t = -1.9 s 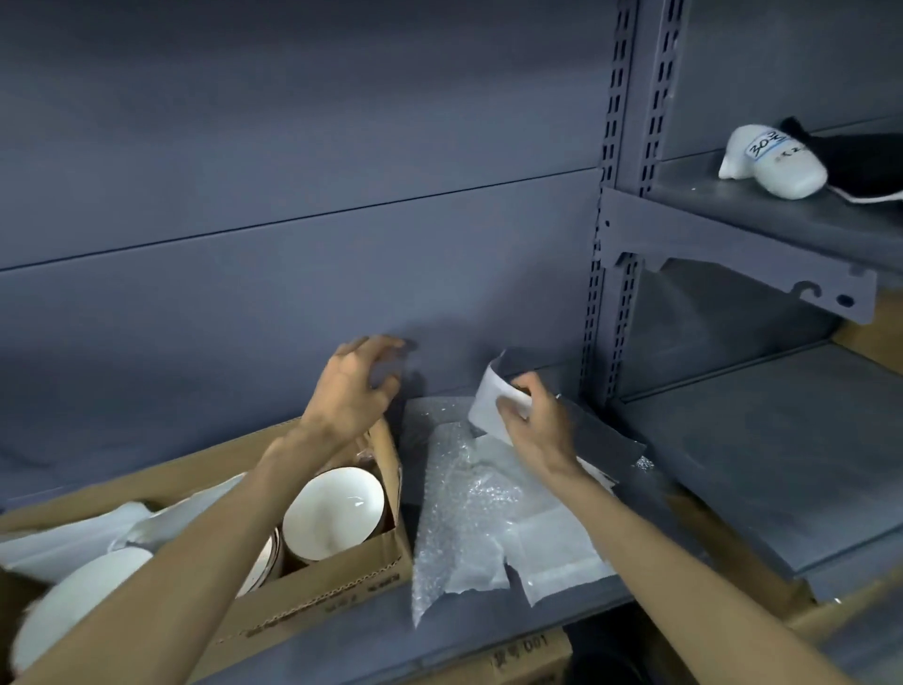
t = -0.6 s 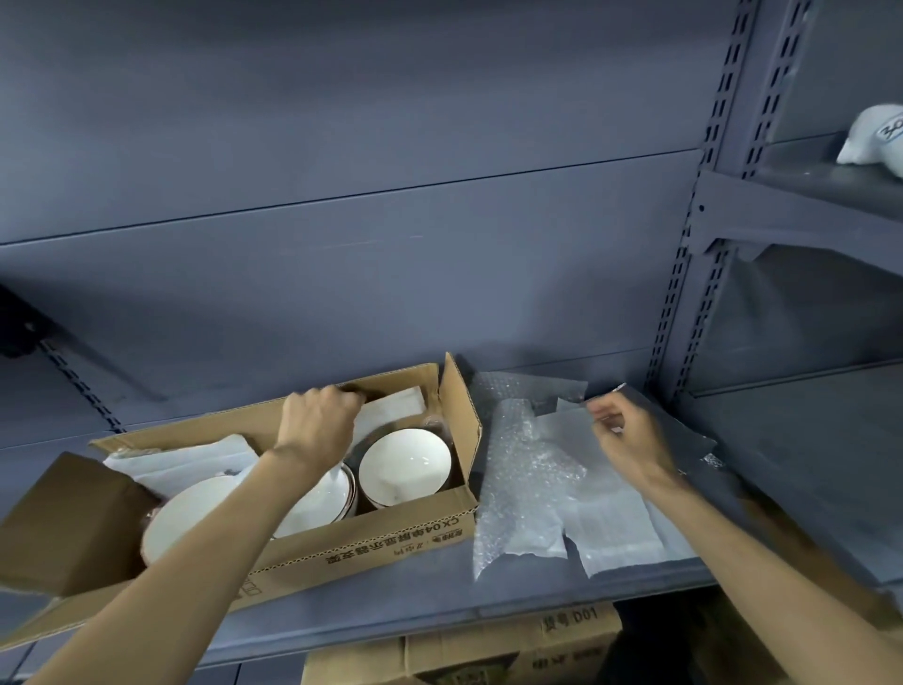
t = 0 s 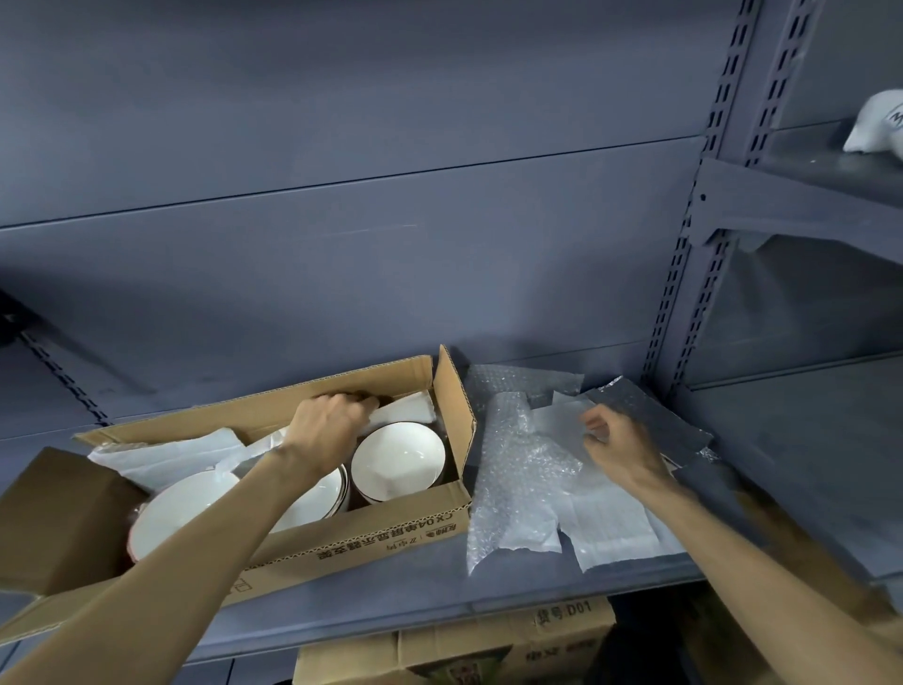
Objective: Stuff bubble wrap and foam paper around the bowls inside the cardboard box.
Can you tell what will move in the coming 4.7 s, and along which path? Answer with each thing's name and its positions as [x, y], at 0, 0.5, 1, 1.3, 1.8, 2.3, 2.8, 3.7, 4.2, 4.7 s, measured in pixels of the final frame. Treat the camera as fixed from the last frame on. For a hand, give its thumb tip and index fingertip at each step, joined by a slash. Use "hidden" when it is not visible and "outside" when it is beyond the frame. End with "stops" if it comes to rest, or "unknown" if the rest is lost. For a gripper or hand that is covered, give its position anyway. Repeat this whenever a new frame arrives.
white foam sheet: [399, 411] [401, 411] [394, 414] [398, 418] [399, 409] [375, 421] [366, 411] [356, 418] [352, 419] [382, 410]
white padded wrap sheet: [251, 452] [251, 452] [251, 452] [251, 452] [251, 452] [251, 452] [251, 452] [251, 452] [251, 452] [282, 447]
left hand: [356, 417]/[366, 409] [348, 426]/[374, 405] [345, 435]/[370, 415] [341, 435]/[371, 405] [342, 428]/[370, 405] [334, 430]/[369, 403] [319, 424]/[338, 409] [331, 424]/[327, 411] [260, 414]/[248, 418] [197, 439]/[207, 427]
right hand: [589, 441]/[582, 427] [569, 449]/[606, 431] [577, 447]/[608, 435] [571, 448]/[608, 437] [520, 384]/[524, 377] [414, 404]/[391, 399] [435, 395]/[414, 394] [415, 393]/[418, 396] [437, 395]/[415, 400] [277, 429]/[275, 409]

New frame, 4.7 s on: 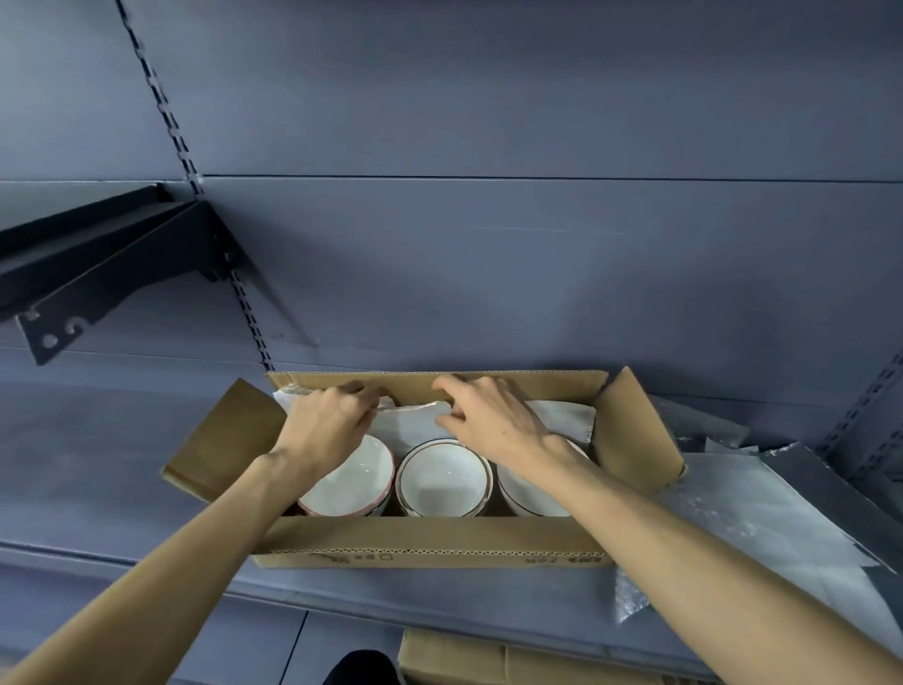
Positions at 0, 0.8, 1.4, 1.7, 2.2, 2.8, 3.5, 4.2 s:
white padded wrap sheet: [409, 424] [427, 420] [453, 428] stops
white bubble-lined sheet: hidden hidden hidden hidden [768, 503] [780, 489] [541, 353] [342, 441]
white bubble wrap piece: [691, 530] [691, 530] [691, 530] [691, 530] [691, 530] [691, 530] [734, 546] [603, 336]
left hand: [370, 404]/[376, 394] [375, 403]/[375, 397] [522, 369]/[520, 378] [713, 401]/[721, 400] [742, 437]/[731, 425] [764, 465]/[807, 403] [483, 337]/[497, 324] [289, 409]/[310, 397]
right hand: [444, 413]/[443, 393] [485, 398]/[490, 410] [617, 369]/[606, 369] [803, 447]/[788, 446] [815, 552]/[858, 554] [815, 486]/[809, 473] [740, 507]/[753, 516] [606, 298]/[602, 306]

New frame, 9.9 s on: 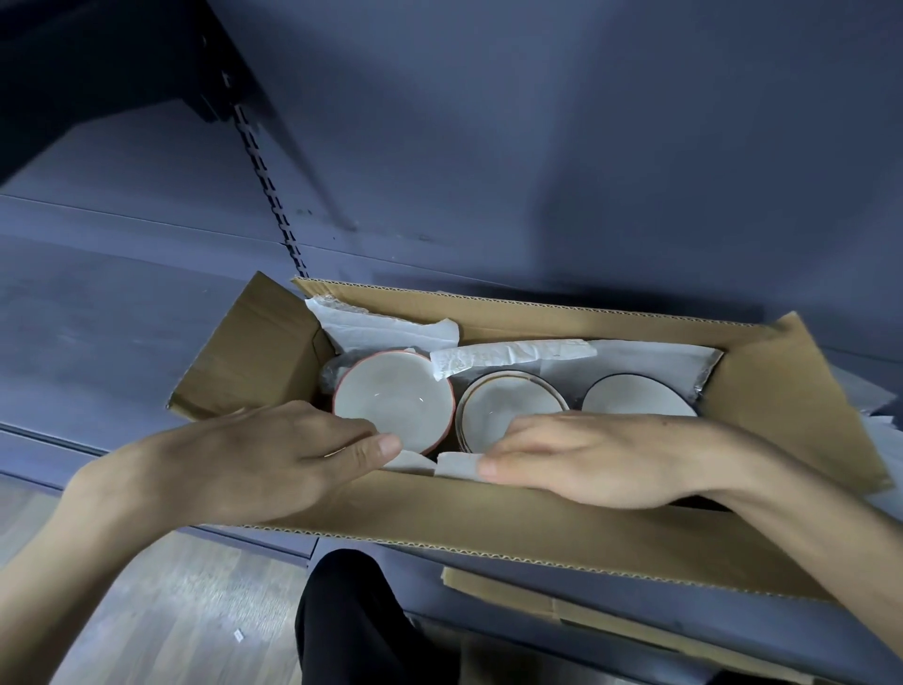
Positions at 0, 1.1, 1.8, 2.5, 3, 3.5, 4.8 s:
silver foil-backed foam sheet: hidden hidden outside outside outside outside [687, 263]
white bubble-lined sheet: [406, 462] [398, 547] stops
white bubble wrap piece: [463, 466] [526, 453] stops
creased white foam sheet: hidden outside outside outside outside [817, 376] [735, 531]
left hand: [406, 432]/[386, 461] [495, 357]/[496, 320] outside outside outside [677, 346]/[684, 340] [747, 536]/[720, 522]
right hand: [472, 463]/[512, 502] [609, 390]/[615, 336] outside outside outside [849, 342]/[873, 296] [812, 285]/[783, 301]

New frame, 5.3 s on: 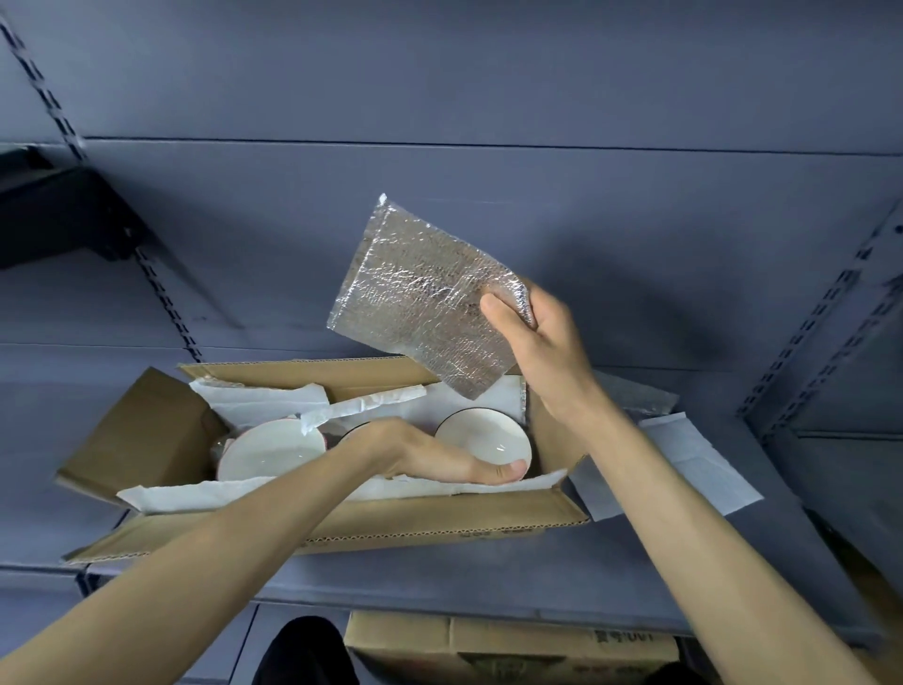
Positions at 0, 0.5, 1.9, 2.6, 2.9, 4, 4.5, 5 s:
white padded wrap sheet: [364, 408] [364, 408] [343, 410] [349, 423] [348, 425] [348, 425] hidden hidden
silver foil-backed foam sheet: [427, 294] [434, 302] [455, 280] [451, 291] [452, 300] [440, 445] stops
white bubble wrap piece: [381, 489] [381, 489] [339, 438] [327, 447] [326, 445] [326, 445] [326, 445] [352, 485]
creased white foam sheet: [500, 486] [496, 480] [488, 453] [493, 455] [495, 458] hidden hidden hidden
right hand: [484, 298]/[486, 313] [493, 303]/[488, 312] [516, 280]/[508, 285] [513, 286]/[511, 296] [512, 299]/[507, 305] [424, 421]/[427, 418] [421, 447]/[419, 401] [420, 443]/[422, 394]

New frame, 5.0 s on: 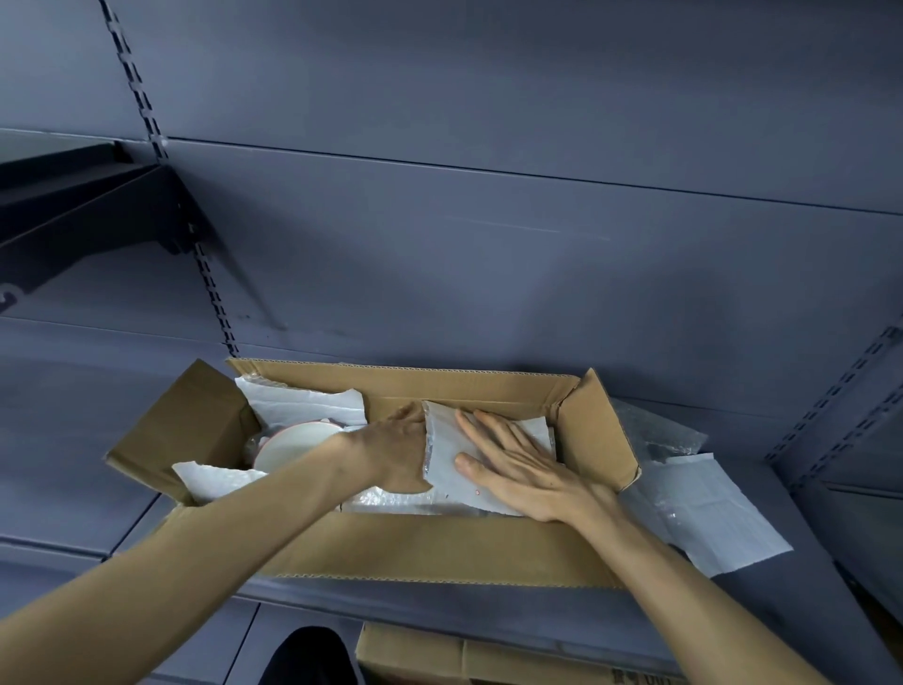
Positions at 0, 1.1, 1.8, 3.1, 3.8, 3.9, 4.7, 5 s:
silver foil-backed foam sheet: [480, 459] [484, 458] [494, 464] [499, 455] stops
white bubble-lined sheet: [219, 482] [219, 482] [219, 482] [219, 482] [219, 482] [219, 482] [219, 482] [274, 475]
white bubble wrap piece: [388, 494] [383, 476] stops
small white foam sheet: [720, 513] [720, 513] [720, 513] [731, 511] [565, 377] [509, 373] [279, 322] [272, 372]
left hand: [433, 477]/[447, 433] [471, 500]/[469, 429] [480, 482]/[484, 434] [735, 455]/[732, 412] [496, 355]/[518, 329] [438, 351]/[451, 347] [235, 341]/[247, 323] [219, 387]/[244, 365]
right hand: [459, 459]/[459, 410] [500, 493]/[486, 419] [520, 473]/[497, 454] [720, 548]/[723, 534] [570, 393]/[554, 375] [526, 398]/[517, 367] [297, 493]/[333, 379] [320, 463]/[320, 430]

